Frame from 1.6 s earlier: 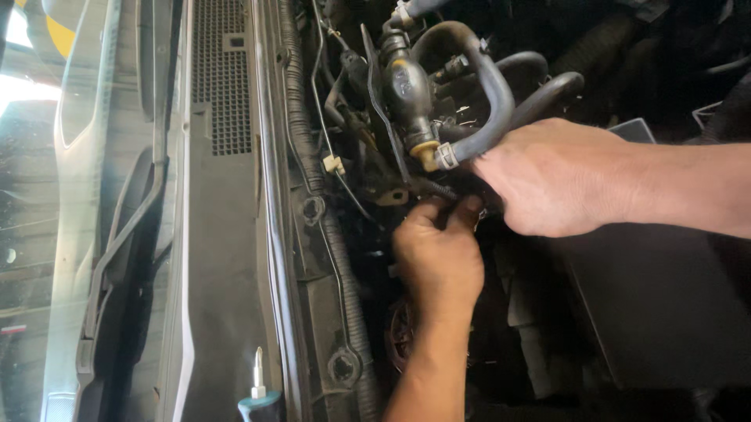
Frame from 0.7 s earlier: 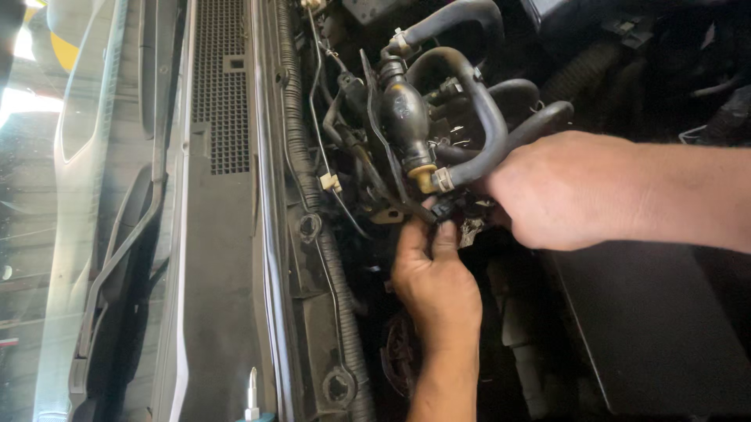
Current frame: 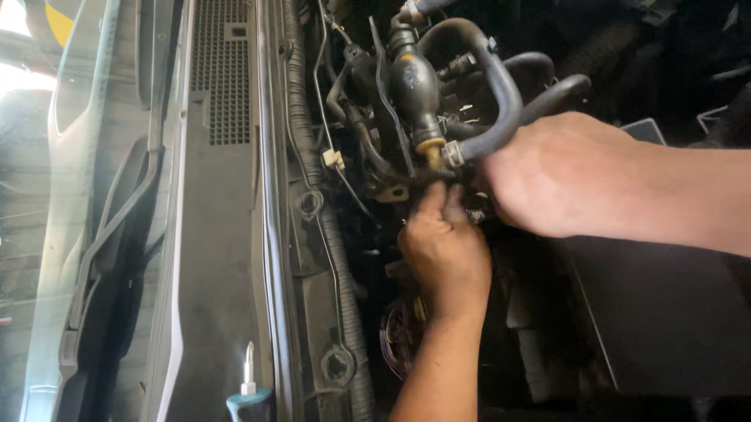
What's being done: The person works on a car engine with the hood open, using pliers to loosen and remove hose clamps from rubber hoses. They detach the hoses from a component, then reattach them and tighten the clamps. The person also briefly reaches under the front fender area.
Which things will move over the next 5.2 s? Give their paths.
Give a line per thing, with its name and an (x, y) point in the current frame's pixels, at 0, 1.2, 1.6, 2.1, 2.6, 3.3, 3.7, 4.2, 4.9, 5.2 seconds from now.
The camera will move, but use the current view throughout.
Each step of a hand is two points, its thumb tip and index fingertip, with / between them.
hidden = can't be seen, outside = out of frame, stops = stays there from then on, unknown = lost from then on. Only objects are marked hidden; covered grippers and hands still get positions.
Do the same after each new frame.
black fuel primer bulb assembly with hoses and bracket: (414, 89) (433, 79) (453, 56) (495, 124) (495, 124) (495, 124) (495, 124) (495, 124) (495, 124) hidden
left hand: (454, 189)/(456, 189) (439, 287)/(435, 286) (425, 262)/(416, 248) (601, 400)/(554, 378) unknown
right hand: (513, 192)/(522, 183) (543, 189)/(551, 184) (591, 211)/(593, 206) outside unknown

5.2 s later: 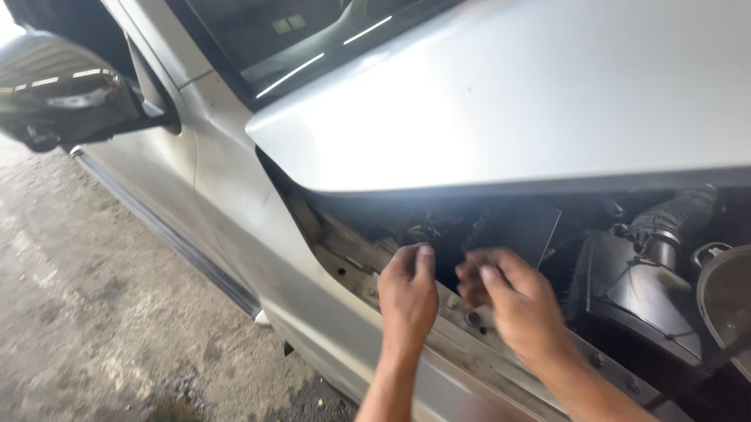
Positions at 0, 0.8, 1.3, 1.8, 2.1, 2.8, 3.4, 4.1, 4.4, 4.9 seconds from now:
left hand: (425, 248)/(428, 247) (427, 190)/(435, 183) (426, 189)/(434, 182) (427, 190)/(437, 184) (427, 191)/(437, 185) (426, 190)/(437, 184) (441, 178)/(451, 182) (504, 126)/(490, 122) (520, 70)/(483, 60) (532, 22)/(514, 43)
right hand: (486, 268)/(468, 261) (464, 222)/(460, 224) (416, 209)/(410, 210) (414, 209)/(410, 207) (415, 208)/(412, 206) (426, 208)/(424, 203) (459, 206)/(459, 198) outside outside outside

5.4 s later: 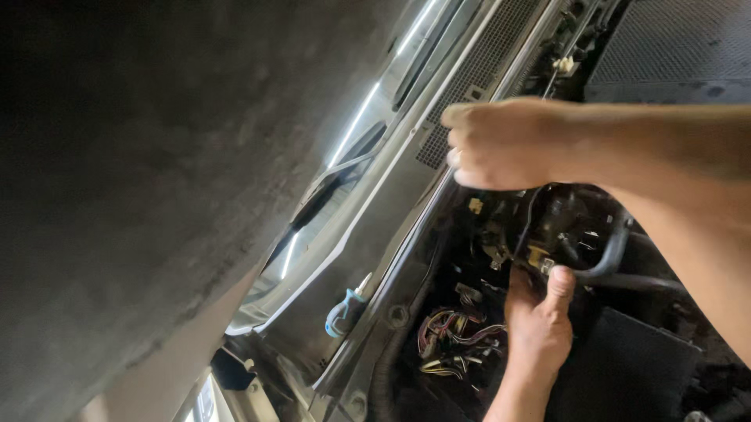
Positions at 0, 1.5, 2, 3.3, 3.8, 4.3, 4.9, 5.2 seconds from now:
black fuel primer bulb assembly with hoses and bracket: (561, 215) (542, 228) (556, 216) (546, 227) (545, 229) (562, 223) (563, 227) (553, 225)
left hand: (566, 265)/(539, 243) (546, 271)/(525, 266) (543, 275)/(524, 276) (558, 293)/(551, 320) (572, 307)/(566, 342) (578, 311)/(552, 308) (583, 302)/(547, 302) (574, 290)/(556, 297)
right hand: (491, 152)/(509, 141) (519, 180)/(522, 177) (530, 154)/(536, 150) (511, 181)/(516, 179) (510, 184)/(509, 181) (527, 163)/(530, 156) (541, 154)/(543, 146) (535, 169)/(531, 163)

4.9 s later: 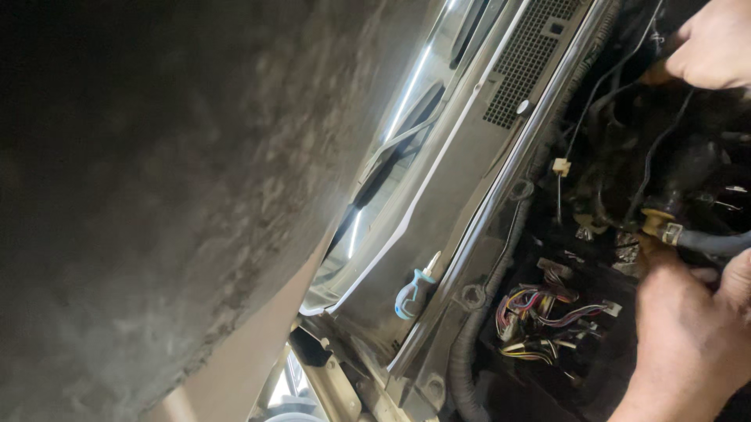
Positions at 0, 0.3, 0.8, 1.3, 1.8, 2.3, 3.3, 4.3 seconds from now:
black fuel primer bulb assembly with hoses and bracket: (692, 162) (684, 159) (697, 161) (648, 175) (639, 177) (646, 178) (689, 152) outside
left hand: outside/(685, 255) outside/(709, 250) outside/(684, 233) outside/(670, 228) outside/(672, 224) outside/(677, 225) outside/(694, 171) outside/(728, 204)
right hand: (662, 69)/(664, 58) (658, 89)/(650, 82) (683, 81)/(691, 82) (645, 113)/(649, 103) (632, 137)/(652, 112) (651, 138)/(670, 82) (653, 95)/(715, 49) unknown

